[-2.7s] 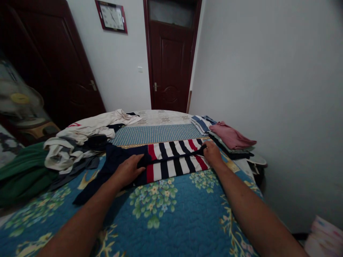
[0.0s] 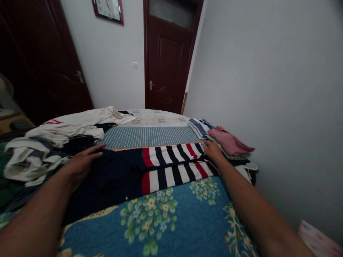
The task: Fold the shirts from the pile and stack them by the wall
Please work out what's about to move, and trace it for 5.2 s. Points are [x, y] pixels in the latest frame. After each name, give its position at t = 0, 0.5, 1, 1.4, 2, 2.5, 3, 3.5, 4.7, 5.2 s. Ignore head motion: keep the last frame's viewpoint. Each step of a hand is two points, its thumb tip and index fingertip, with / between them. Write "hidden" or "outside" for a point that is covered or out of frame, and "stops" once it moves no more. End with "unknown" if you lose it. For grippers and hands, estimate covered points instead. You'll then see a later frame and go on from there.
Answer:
left hand: [105, 154]/[107, 146] [106, 154]/[106, 147] [106, 156]/[102, 143] [114, 153]/[107, 146] [133, 174]/[134, 175] [134, 170]/[139, 168] [126, 161]/[116, 153] stops
right hand: [206, 146]/[203, 144] [199, 144]/[196, 143] [199, 141]/[198, 139] [201, 156]/[198, 153] [207, 156]/[202, 155] [206, 153]/[202, 153] [159, 149]/[156, 148] [158, 154]/[164, 146] [142, 164]/[142, 160] [148, 172]/[146, 173]

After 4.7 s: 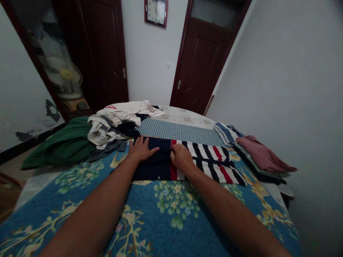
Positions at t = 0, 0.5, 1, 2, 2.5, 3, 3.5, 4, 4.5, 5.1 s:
left hand: [159, 147]/[148, 138] [159, 148]/[149, 138] [144, 159]/[145, 157] [156, 148]/[159, 147] [154, 149]/[153, 143] [164, 156]/[154, 142] [162, 154]/[153, 141] [162, 154]/[152, 141] [174, 153]/[170, 143] [159, 145]/[147, 138]
right hand: [171, 153]/[171, 149] [175, 161]/[172, 161] [174, 160]/[173, 159] [173, 160]/[172, 161] [174, 161]/[173, 161] [176, 149]/[172, 144] [172, 150]/[177, 143] [209, 150]/[212, 146] [212, 150]/[215, 148] [212, 150]/[215, 148]

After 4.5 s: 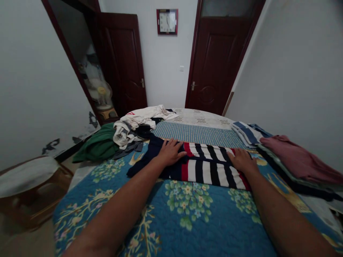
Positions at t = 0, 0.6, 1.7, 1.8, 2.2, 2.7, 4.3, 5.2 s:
left hand: [185, 153]/[182, 144] [171, 146]/[160, 139] [152, 164]/[146, 155] [152, 164]/[147, 153] [152, 165]/[149, 154] [165, 169]/[163, 159] unknown
right hand: [229, 151]/[234, 149] [229, 151]/[234, 149] [229, 151]/[234, 148] [230, 150]/[235, 148] [232, 152]/[233, 151] [235, 159]/[237, 156] [240, 163]/[242, 161] [250, 163]/[254, 167]

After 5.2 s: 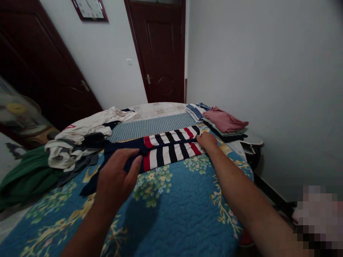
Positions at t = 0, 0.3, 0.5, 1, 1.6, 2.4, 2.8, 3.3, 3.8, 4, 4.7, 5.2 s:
navy shirt with red and white stripes: [148, 151] [148, 152] [148, 153] [148, 152] [148, 152] [141, 156] stops
left hand: [136, 166]/[136, 157] [137, 158]/[137, 152] [138, 159]/[138, 154] [138, 159]/[139, 154] [137, 159]/[138, 155] [137, 160]/[139, 155] [137, 160]/[139, 155] [139, 160]/[141, 150] [156, 171]/[160, 163] stops

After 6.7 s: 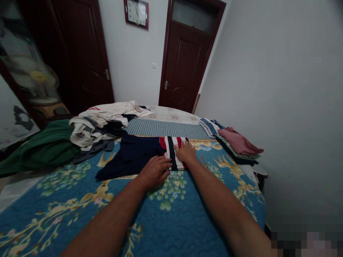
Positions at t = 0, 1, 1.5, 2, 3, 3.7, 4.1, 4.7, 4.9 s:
navy shirt with red and white stripes: [151, 154] [154, 155] [158, 154] [153, 154] [140, 155] stops
left hand: [168, 173]/[173, 167] [169, 174]/[170, 175] [144, 162]/[146, 162] [140, 157]/[143, 153] [140, 159]/[145, 146] [150, 163]/[150, 152] [154, 165]/[147, 151] [153, 165]/[144, 151] [153, 165]/[143, 151]
right hand: [175, 145]/[182, 142] [186, 157]/[191, 150] [190, 152]/[191, 154] [180, 139]/[181, 139] [161, 153]/[160, 147] [154, 159]/[154, 148] [152, 145]/[159, 140] [155, 141]/[160, 137] [154, 148]/[160, 140]

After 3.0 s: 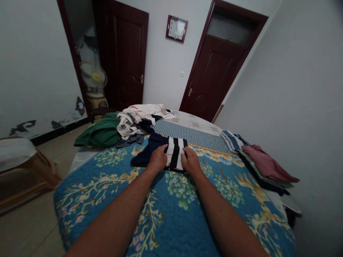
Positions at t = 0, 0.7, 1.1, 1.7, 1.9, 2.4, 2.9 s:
left hand: [164, 155]/[169, 145] [172, 161]/[172, 151] [175, 164]/[169, 150] [174, 163]/[166, 150] [174, 164]/[166, 149] [165, 150]/[164, 146] [168, 142]/[166, 145]
right hand: [182, 155]/[181, 149] [175, 159]/[176, 149] [174, 145]/[180, 142] [178, 142]/[182, 140] [176, 148]/[181, 143] [178, 165]/[182, 155] [178, 165]/[182, 155]

